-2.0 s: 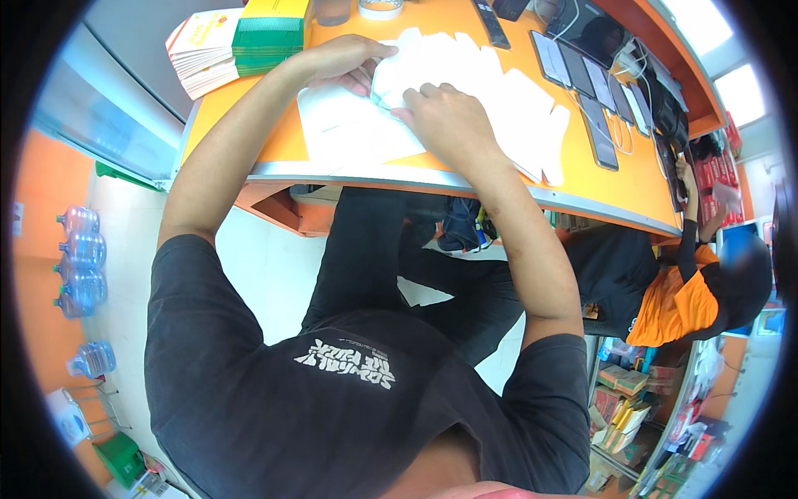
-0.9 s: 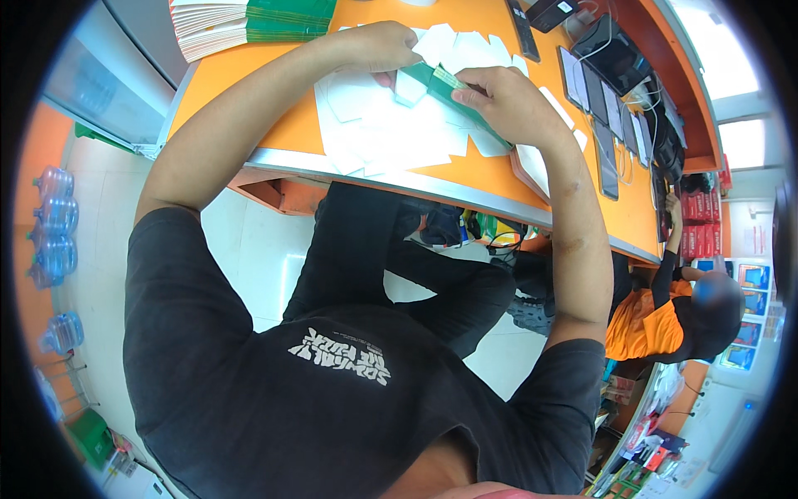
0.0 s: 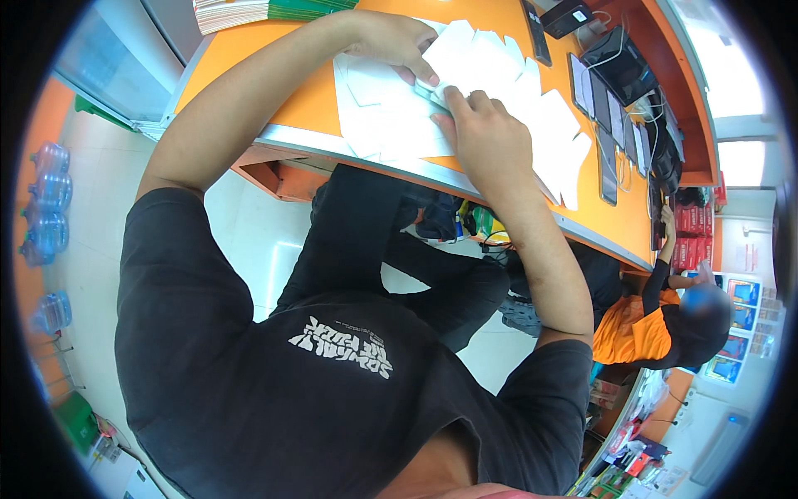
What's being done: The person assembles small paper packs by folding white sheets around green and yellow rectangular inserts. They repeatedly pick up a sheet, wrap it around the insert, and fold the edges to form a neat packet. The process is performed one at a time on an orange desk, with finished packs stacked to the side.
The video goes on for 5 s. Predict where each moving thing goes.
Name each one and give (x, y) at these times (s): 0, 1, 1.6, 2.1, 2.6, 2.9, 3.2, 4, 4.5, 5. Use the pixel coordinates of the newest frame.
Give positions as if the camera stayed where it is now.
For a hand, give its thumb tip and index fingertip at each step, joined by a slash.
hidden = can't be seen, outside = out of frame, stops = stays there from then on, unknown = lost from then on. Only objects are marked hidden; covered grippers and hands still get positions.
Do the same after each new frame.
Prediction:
stack of flat carton blanks: (505, 90) (495, 81) (494, 81) (510, 109) (526, 116) (533, 124) (528, 120) (540, 133) (555, 136) (580, 74)
left hand: (441, 85)/(432, 56) (446, 82)/(441, 59) (450, 99)/(455, 72) (456, 65)/(443, 72) (450, 60)/(422, 53) (446, 58)/(427, 47) (444, 55)/(438, 45) (432, 51)/(414, 27) (464, 110)/(470, 97) (476, 72)/(453, 57)
right hand: (445, 118)/(461, 107) (460, 105)/(461, 95) (472, 112)/(476, 100) (474, 81)/(477, 85) (463, 130)/(464, 115) (456, 130)/(457, 110) (451, 130)/(453, 120) (543, 185)/(566, 173) (544, 197)/(550, 179) (587, 113)/(590, 96)

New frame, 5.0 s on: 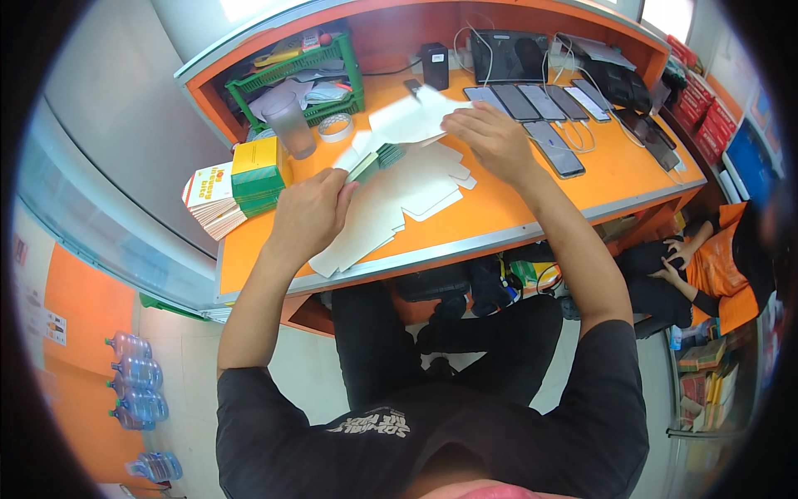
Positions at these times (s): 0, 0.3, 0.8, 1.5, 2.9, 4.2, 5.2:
stack of flat carton blanks: (397, 132) (385, 171) (365, 197) (363, 188) stops
green, yellow and orange carton: hidden (384, 165) (366, 177) (334, 112) (308, 66) (328, 86) (329, 93)
left hand: (356, 185)/(342, 185) (364, 192)/(354, 200) (358, 192)/(362, 197) (300, 92)/(305, 99) (280, 30)/(285, 32) (290, 32)/(292, 41) (287, 44)/(294, 53)
right hand: (465, 135)/(451, 124) (452, 160)/(442, 152) (391, 171)/(383, 158) (351, 90)/(353, 77) (301, 29)/(305, 22) (313, 41)/(323, 31) (306, 56)/(311, 50)

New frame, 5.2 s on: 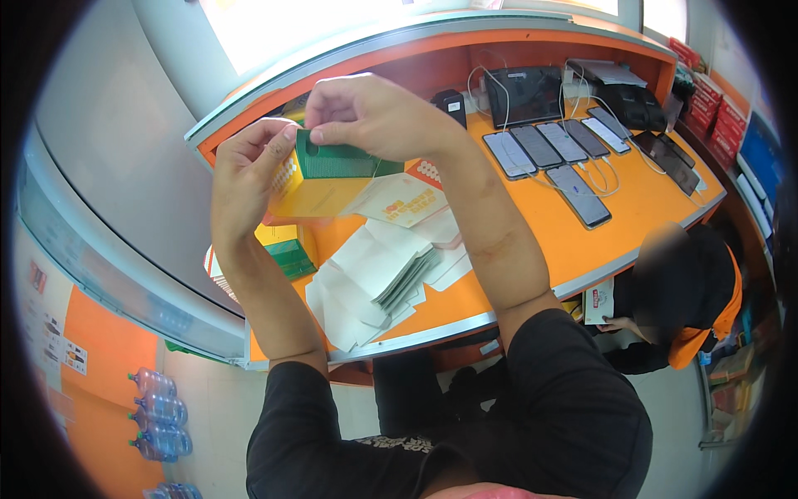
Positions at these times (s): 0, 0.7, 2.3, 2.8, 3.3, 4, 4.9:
green, yellow and orange carton: (343, 180) (341, 181) (230, 100) (195, 120) (259, 172) (279, 175) (296, 140)
left hand: (290, 127)/(299, 135) (283, 117)/(294, 131) (178, 140)/(205, 110) (193, 125)/(190, 114) (205, 114)/(196, 104) (213, 123)/(219, 103) (255, 118)/(248, 105)
right hand: (312, 139)/(317, 130) (307, 135)/(312, 128) (243, 147)/(248, 112) (237, 115)/(252, 101) (241, 98)/(243, 82) (254, 103)/(265, 92) (288, 100)/(291, 95)

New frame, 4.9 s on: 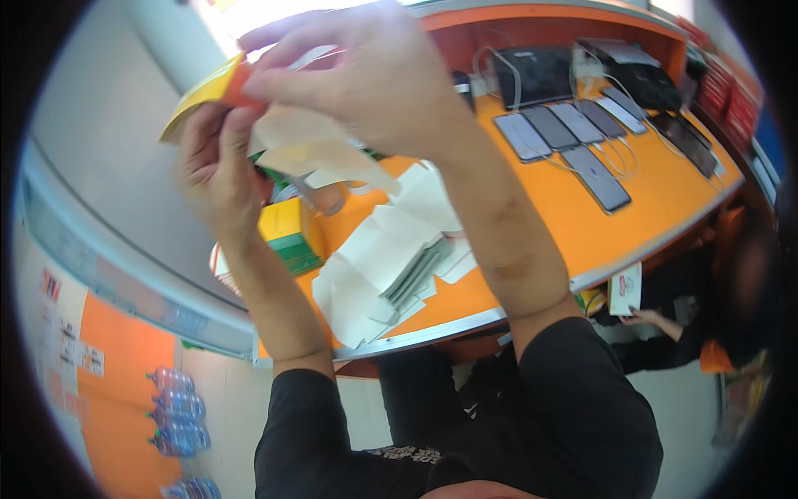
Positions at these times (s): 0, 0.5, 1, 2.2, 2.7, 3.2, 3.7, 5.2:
green, yellow and orange carton: (281, 127) (237, 139) (224, 118) (201, 118) (283, 117) (281, 125) (247, 130) (178, 121)
left hand: (237, 108)/(230, 96) (183, 127)/(187, 103) (188, 128)/(200, 106) unknown
right hand: (262, 84)/(270, 78) (233, 122)/(229, 107) (234, 131)/(214, 128) (225, 155)/(236, 123) (270, 68)/(281, 65) (281, 74)/(281, 57) (253, 99)/(252, 81) (207, 152)/(224, 69)

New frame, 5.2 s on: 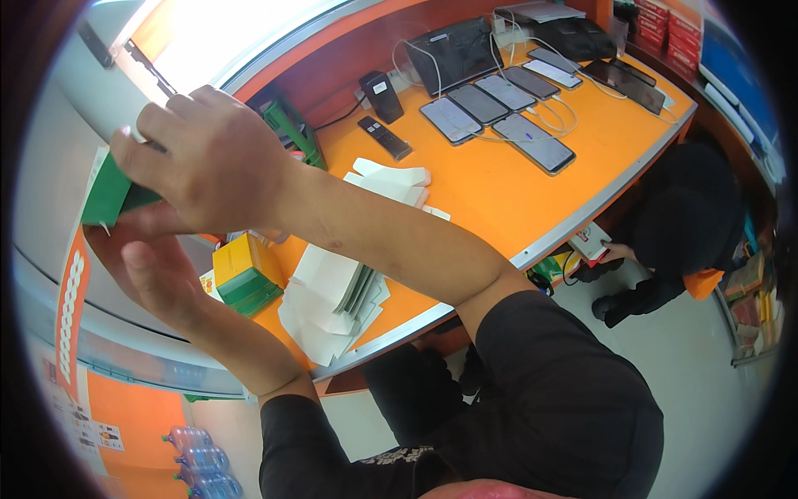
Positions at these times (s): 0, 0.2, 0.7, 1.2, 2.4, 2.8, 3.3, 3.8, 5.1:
green, yellow and orange carton: (110, 200) (108, 214) (141, 188) (132, 186) (115, 171) (184, 129) (222, 179) (218, 188) (209, 204)
left hand: (111, 243)/(98, 186) (93, 231)/(104, 199) (134, 174)/(130, 160) (129, 175)/(128, 150) (126, 184)/(123, 161) (227, 160)/(223, 151) (141, 160)/(152, 150) (181, 139)/(178, 134) (164, 146)/(165, 124)
right hand: (139, 220)/(131, 147) (138, 233)/(123, 168) (151, 140)/(155, 123) (157, 147)/(163, 138) (138, 213)/(141, 174) (183, 134)/(176, 103) (180, 142)/(179, 128) (171, 124)/(175, 120) (161, 163)/(171, 144)

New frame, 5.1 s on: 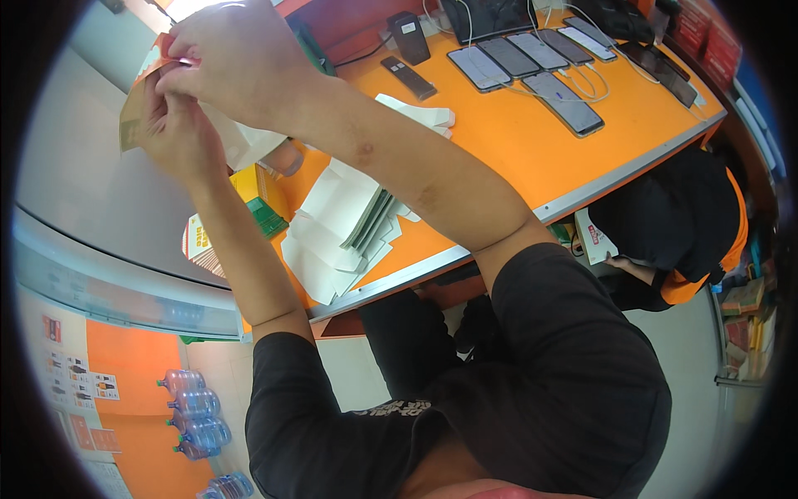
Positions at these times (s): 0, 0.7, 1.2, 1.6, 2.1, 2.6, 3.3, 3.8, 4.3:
green, yellow and orange carton: (218, 122) (276, 90) (232, 108) (210, 92) (207, 87) (214, 93) (256, 100) (277, 128) (293, 123)
left hand: (176, 63)/(179, 43) (208, 85)/(208, 79) (166, 78)/(169, 81) (175, 75)/(179, 71) (168, 77)/(172, 75) (183, 81)/(190, 79) (159, 70)/(187, 69) (170, 66)/(199, 58) (182, 56)/(214, 55)
right hand: (171, 79)/(183, 61) (217, 61)/(216, 56) (204, 63)/(202, 61) (201, 54)/(201, 54) (198, 56)/(193, 55) (201, 68)/(208, 62) (215, 54)/(207, 38) (228, 17)/(235, 32) (242, 14)/(258, 27)

